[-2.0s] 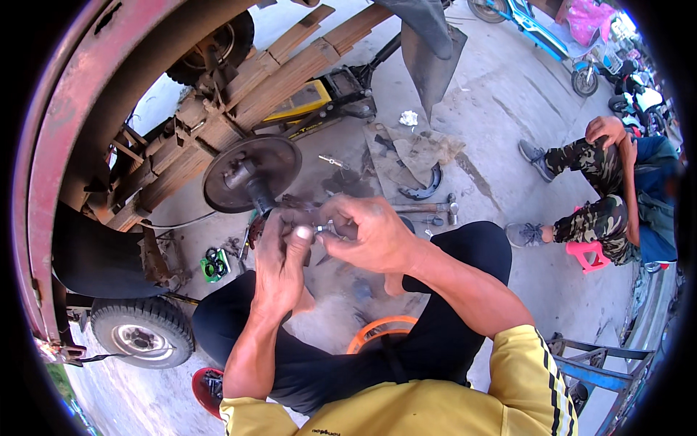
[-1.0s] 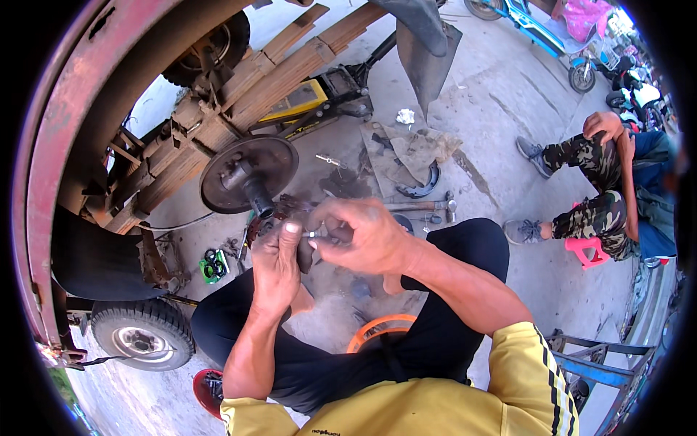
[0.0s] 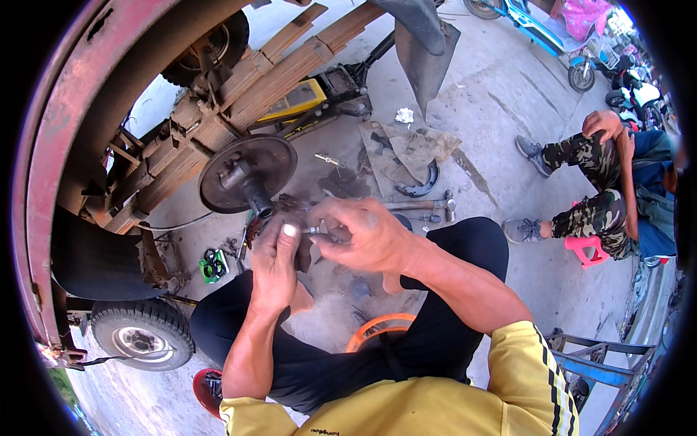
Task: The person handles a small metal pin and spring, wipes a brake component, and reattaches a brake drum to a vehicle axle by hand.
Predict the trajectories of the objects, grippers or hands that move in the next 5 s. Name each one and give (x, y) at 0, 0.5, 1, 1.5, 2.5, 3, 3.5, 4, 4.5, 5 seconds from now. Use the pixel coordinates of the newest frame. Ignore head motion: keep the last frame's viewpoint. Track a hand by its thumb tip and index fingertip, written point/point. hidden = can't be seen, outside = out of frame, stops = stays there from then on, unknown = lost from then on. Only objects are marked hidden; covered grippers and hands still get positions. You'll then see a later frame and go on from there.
small metal pin: (314, 230) (317, 241) (326, 199) (318, 208) (310, 210) (307, 210) hidden hidden hidden hidden
left hand: (291, 220)/(305, 240) (296, 223)/(308, 255) (211, 149)/(207, 153) (212, 153)/(214, 160) (215, 148)/(218, 153) (239, 167)/(226, 153) (253, 184)/(239, 152) stops
right hand: (321, 241)/(313, 220) (318, 250)/(316, 230) (330, 204)/(326, 198) (321, 218)/(313, 209) (319, 250)/(322, 243) (311, 211)/(306, 207) (271, 124)/(276, 120) (249, 142)/(255, 136) (238, 151)/(244, 146) (247, 147)/(250, 141)

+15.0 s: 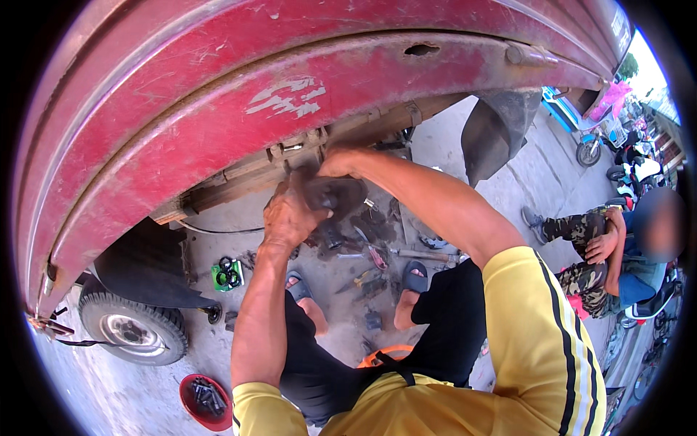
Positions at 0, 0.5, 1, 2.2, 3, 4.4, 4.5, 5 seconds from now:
stained white cloth: hidden hidden hidden hidden (303, 416) (310, 393) stops
left hand: (326, 214)/(300, 174) (328, 214)/(296, 173) (279, 226)/(265, 213) (241, 287)/(232, 280) (251, 386)/(238, 385) (299, 386)/(302, 394) (299, 384)/(297, 390) (299, 379)/(305, 384)
right hand: (317, 185)/(321, 177) (316, 185)/(322, 178) (313, 186)/(316, 181) (319, 183)/(322, 184) (426, 146)/(421, 150) (336, 166)/(342, 169) (331, 167)/(335, 169) (344, 157)/(346, 162)

